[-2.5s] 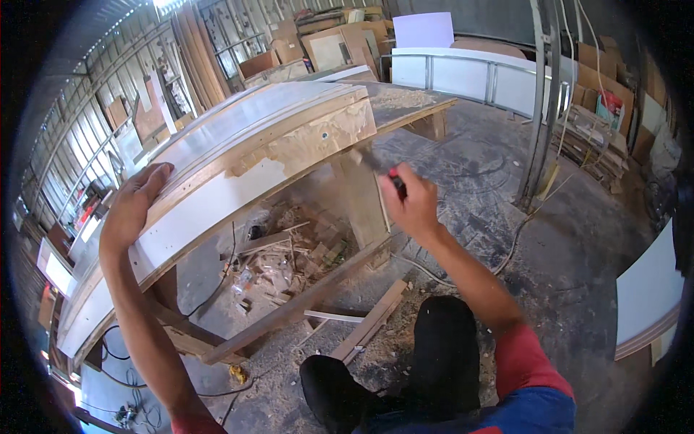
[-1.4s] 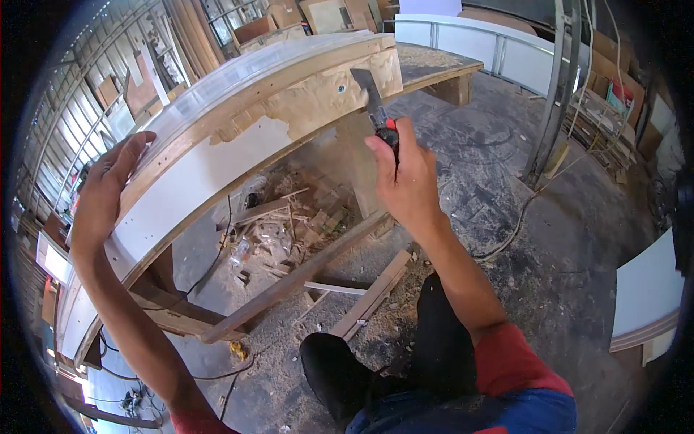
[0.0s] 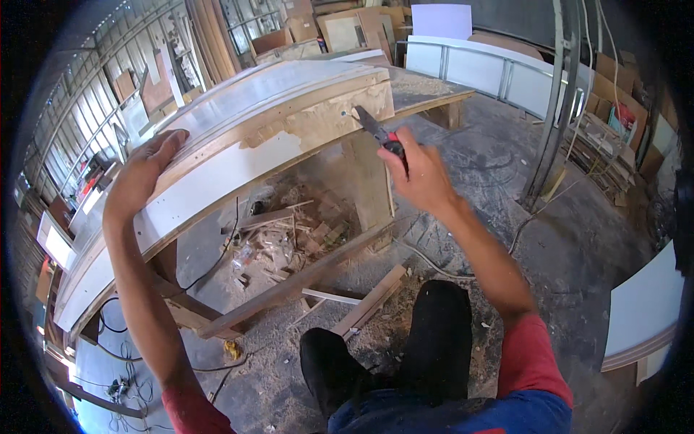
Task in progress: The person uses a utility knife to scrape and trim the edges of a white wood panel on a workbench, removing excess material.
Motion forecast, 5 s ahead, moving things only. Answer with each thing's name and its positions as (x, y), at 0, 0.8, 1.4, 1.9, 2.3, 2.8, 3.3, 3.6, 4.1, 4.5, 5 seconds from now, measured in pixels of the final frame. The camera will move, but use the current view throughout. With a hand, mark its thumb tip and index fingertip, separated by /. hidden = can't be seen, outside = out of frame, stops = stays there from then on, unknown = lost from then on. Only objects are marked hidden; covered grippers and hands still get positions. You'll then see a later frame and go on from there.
red and black utility knife: (388, 141) (392, 156) (340, 169) (339, 166) (335, 163) (362, 188) (337, 173) (335, 171) (353, 165) (351, 166) (347, 165)
left hand: (175, 136)/(180, 139) (175, 138)/(179, 140) (215, 135)/(220, 117) (250, 142)/(243, 114) stops
right hand: (379, 156)/(391, 144) (381, 180)/(392, 167) (343, 189)/(350, 168) (332, 183)/(344, 166) (327, 186)/(341, 171) (361, 194)/(377, 183) (333, 189)/(346, 173) (333, 189)/(346, 174) (352, 181)/(362, 164) (346, 181)/(357, 163) (335, 182)/(350, 171)

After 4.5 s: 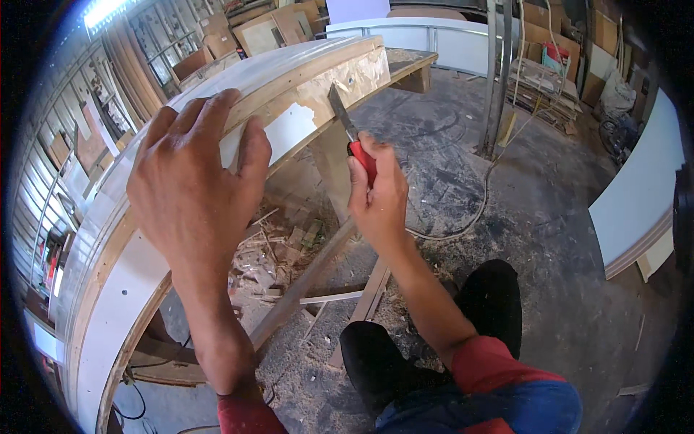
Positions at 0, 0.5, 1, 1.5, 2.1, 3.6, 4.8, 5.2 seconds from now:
red and black utility knife: (354, 139) (347, 140) (345, 144) (361, 142) (357, 125) (352, 130) (365, 126) (503, 43)
left hand: (242, 122)/(227, 91) (245, 120)/(229, 92) (243, 119)/(227, 94) (245, 118)/(229, 89) (243, 130)/(224, 96) (320, 124)/(323, 54) (336, 116)/(328, 48) (341, 90)/(326, 48)
right hand: (351, 156)/(360, 134) (339, 161)/(349, 146) (338, 165)/(354, 145) (357, 159)/(369, 145) (356, 140)/(372, 119) (346, 149)/(367, 134) (361, 139)/(377, 125) (469, 44)/(489, 43)

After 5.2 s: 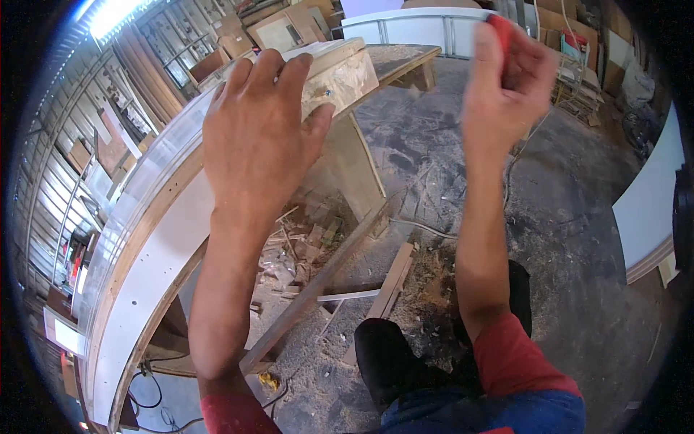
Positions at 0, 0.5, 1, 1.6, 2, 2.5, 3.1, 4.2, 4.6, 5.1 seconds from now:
red and black utility knife: (497, 33) (442, 142) (396, 197) (359, 207) (341, 214) (343, 228) (323, 143) (333, 152) (324, 229) (380, 259)
left hand: (322, 103)/(302, 62) (297, 69)/(282, 48) (255, 135)/(237, 85) (159, 223)/(145, 195) (133, 272)/(122, 240) (104, 252)/(115, 243) (106, 231)/(112, 244) (105, 230)/(109, 234) (106, 226)/(111, 233) (130, 271)/(95, 240)
right hand: (456, 37)/(481, 33) (435, 151)/(448, 150) (394, 209)/(402, 204) (358, 221)/(352, 225) (347, 220)/(339, 224) (343, 237)/(339, 230) (316, 160)/(333, 156) (322, 162)/(338, 157) (324, 239)/(335, 232) (375, 272)/(384, 265)

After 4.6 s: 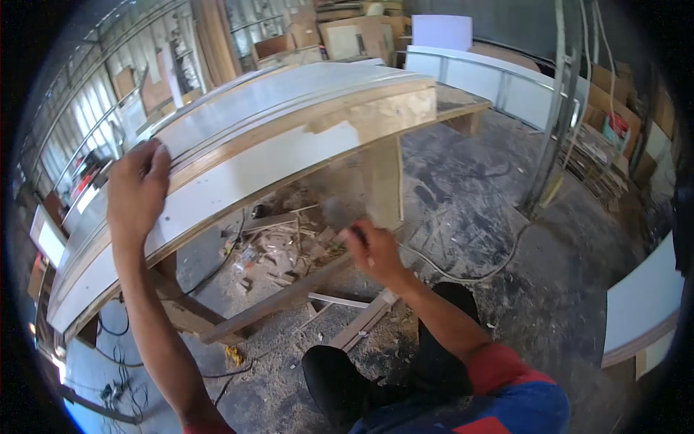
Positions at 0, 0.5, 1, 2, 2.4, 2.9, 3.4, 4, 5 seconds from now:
red and black utility knife: (349, 226) (387, 269) (398, 290) (397, 268) (385, 162) (312, 96) (310, 91) (386, 85) (310, 93)
left hand: (165, 147)/(163, 157) (174, 193)/(159, 151) (215, 253)/(181, 207) (112, 193)/(119, 191) (112, 193)/(121, 193) (112, 192)/(122, 191) (111, 191)/(122, 193) (114, 194)/(120, 192) (110, 197)/(119, 193)
right hand: (347, 234)/(357, 231) (378, 278)/(387, 276) (393, 296)/(396, 289) (392, 277)/(394, 265) (386, 178)/(391, 151) (335, 100)/(306, 77) (323, 98)/(301, 81) (402, 88)/(378, 70) (329, 94)/(299, 80)

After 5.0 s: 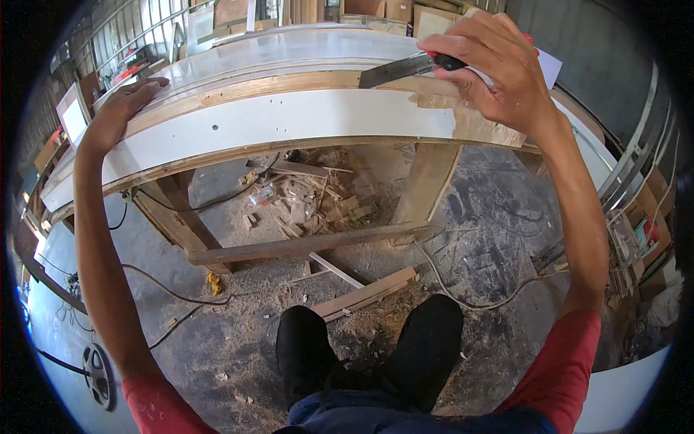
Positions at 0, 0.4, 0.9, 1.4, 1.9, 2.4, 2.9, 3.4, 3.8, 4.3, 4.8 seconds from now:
red and black utility knife: (429, 62) (448, 76) (491, 129) (467, 147) (463, 154) (454, 150) (453, 148) (450, 171) (383, 211) (439, 169) (465, 152)
right hand: (446, 72)/(426, 43) (466, 91)/(453, 60) (487, 142)/(499, 112) (456, 155)/(479, 138) (452, 161)/(475, 150) (439, 161)/(463, 151) (440, 158)/(466, 149) (437, 174)/(459, 165) (381, 213)/(395, 204) (435, 168)/(456, 164) (443, 158)/(464, 154)

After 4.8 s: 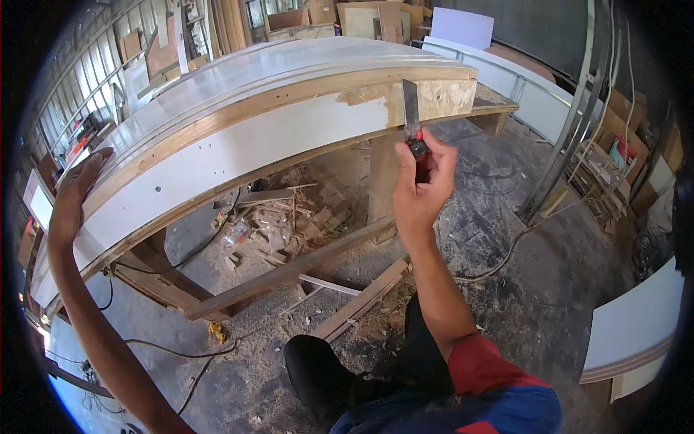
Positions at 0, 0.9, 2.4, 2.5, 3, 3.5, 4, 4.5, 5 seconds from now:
red and black utility knife: (414, 136) (400, 137) (394, 125) (395, 124) (403, 132) (395, 140) (405, 175) (355, 212) (364, 191)
right hand: (394, 149)/(414, 138) (390, 149)/(411, 134) (387, 144)/(407, 118) (388, 143)/(409, 118) (395, 150)/(412, 127) (387, 153)/(408, 137) (384, 182)/(401, 169) (353, 216)/(363, 203) (371, 196)/(388, 184)

